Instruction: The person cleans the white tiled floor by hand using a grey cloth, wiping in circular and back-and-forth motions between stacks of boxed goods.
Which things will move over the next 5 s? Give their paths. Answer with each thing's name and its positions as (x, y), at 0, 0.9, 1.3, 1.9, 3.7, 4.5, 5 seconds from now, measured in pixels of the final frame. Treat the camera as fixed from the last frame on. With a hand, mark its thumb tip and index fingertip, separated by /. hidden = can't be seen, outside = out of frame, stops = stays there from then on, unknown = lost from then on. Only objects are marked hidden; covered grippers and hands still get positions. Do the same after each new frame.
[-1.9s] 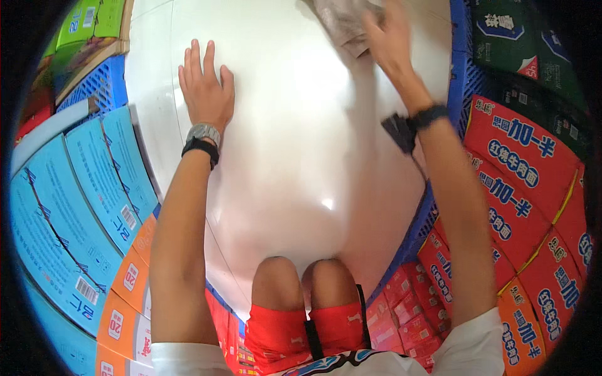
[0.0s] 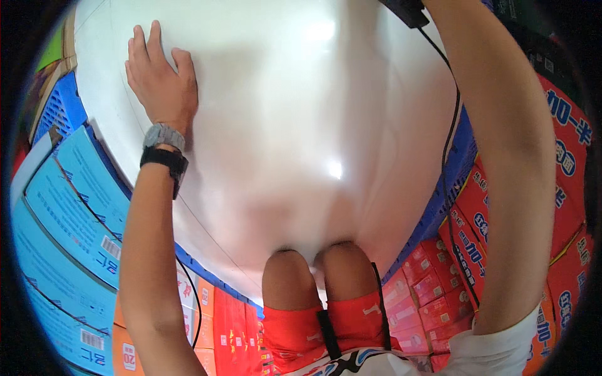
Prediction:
grey cloth: hidden (399, 164) (450, 17) hidden (436, 11) (364, 106) (318, 169)
left hand: (178, 48)/(159, 20) (172, 47)/(152, 22) (179, 48)/(162, 19) (175, 49)/(160, 20) (173, 50)/(152, 26) (173, 51)/(149, 28) (172, 54)/(149, 30)

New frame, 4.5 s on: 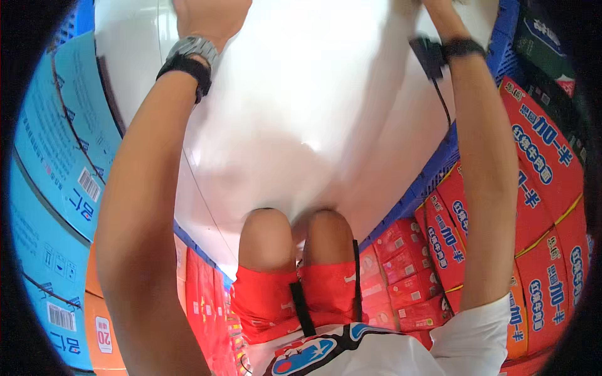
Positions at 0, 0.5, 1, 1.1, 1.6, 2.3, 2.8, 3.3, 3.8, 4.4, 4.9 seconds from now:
grey cloth: (397, 83) (330, 134) (360, 31) (353, 21) (426, 140) (412, 160) (410, 158) (406, 166) (365, 210) (363, 213) (400, 165)
left hand: outside outside outside outside outside (210, 70)/(186, 44) (207, 139)/(187, 113) (201, 136)/(184, 115) (195, 122)/(176, 100) (202, 126)/(184, 106) (208, 131)/(191, 111)
right hand: outside (312, 153)/(294, 129) (331, 31)/(314, 4) (327, 20)/outside (412, 140)/(422, 119) (386, 151)/(410, 133) (382, 151)/(406, 134) (386, 150)/(406, 139) (348, 204)/(358, 200) (347, 219)/(349, 207) (390, 151)/(402, 134)

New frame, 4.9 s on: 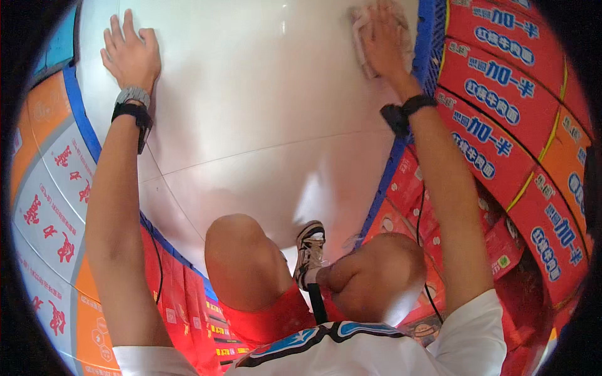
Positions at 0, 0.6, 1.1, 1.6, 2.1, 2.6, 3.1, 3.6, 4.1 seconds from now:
grey cloth: (381, 39) (394, 6) (324, 40) (287, 41) (277, 4) (248, 133) outside (269, 30) (256, 55)
left hand: (145, 27)/(132, 6) (139, 32)/(126, 12) (132, 34)/(120, 13) (143, 27)/(131, 5) (142, 25)/(127, 4) (145, 30)/(130, 9) (145, 31)/(130, 9) (141, 28)/(126, 7) (146, 26)/(132, 6)
right hand: (362, 25)/(366, 2) outside (307, 38)/(313, 14) (264, 63)/(251, 27) outside (234, 166)/(212, 142) outside (230, 33)/outside (373, 3)/outside

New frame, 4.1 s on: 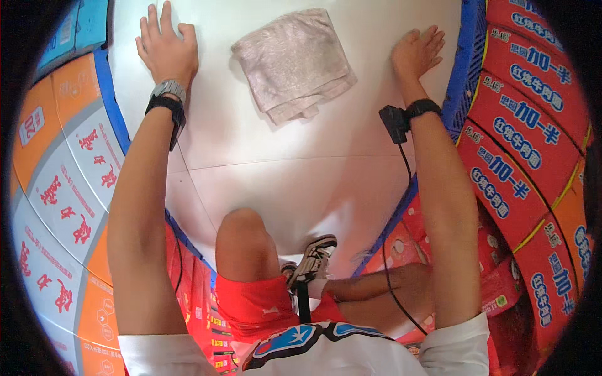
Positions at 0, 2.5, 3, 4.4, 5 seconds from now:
grey cloth: (293, 66) (155, 6) (171, 104) (164, 16) (184, 135)
left hand: (184, 20)/outside outside (189, 86)/(165, 60) outside (191, 132)/(173, 105)

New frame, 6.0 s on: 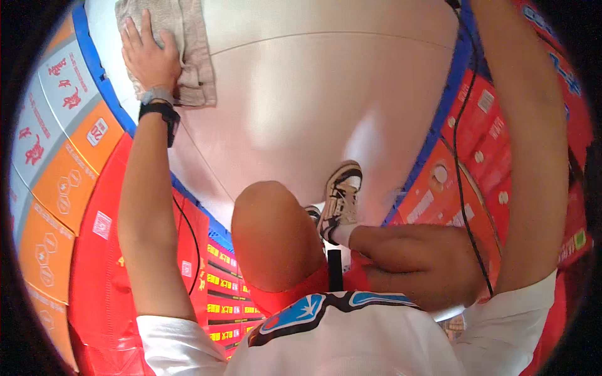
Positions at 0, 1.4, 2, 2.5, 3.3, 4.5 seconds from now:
grey cloth: (169, 47) (256, 158) (212, 129) (207, 120) (283, 117) outside
left hand: (171, 24)/(151, 6) (265, 152)/(242, 135) (212, 87)/(175, 75) (210, 85)/(174, 73) (307, 102)/(300, 69) (177, 91)/(154, 82)

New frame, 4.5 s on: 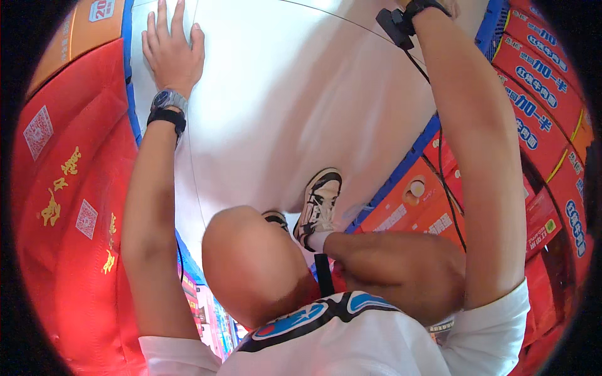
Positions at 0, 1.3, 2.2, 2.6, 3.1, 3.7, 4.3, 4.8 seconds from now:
grey cloth: (448, 8) (276, 107) (390, 29) (431, 10) (288, 92) (430, 26) (350, 25) (360, 42)
left hand: (199, 22)/outside (189, 28)/(177, 2) (189, 27)/(177, 1) (196, 26)/outside (189, 30)/(175, 4) (196, 23)/outside (192, 30)/(180, 2) (186, 37)/(175, 7)
right hand: outside (239, 129)/(253, 91) outside outside (305, 136)/(281, 127) (417, 27)/(417, 2) (327, 54)/(316, 21) (330, 62)/(336, 35)

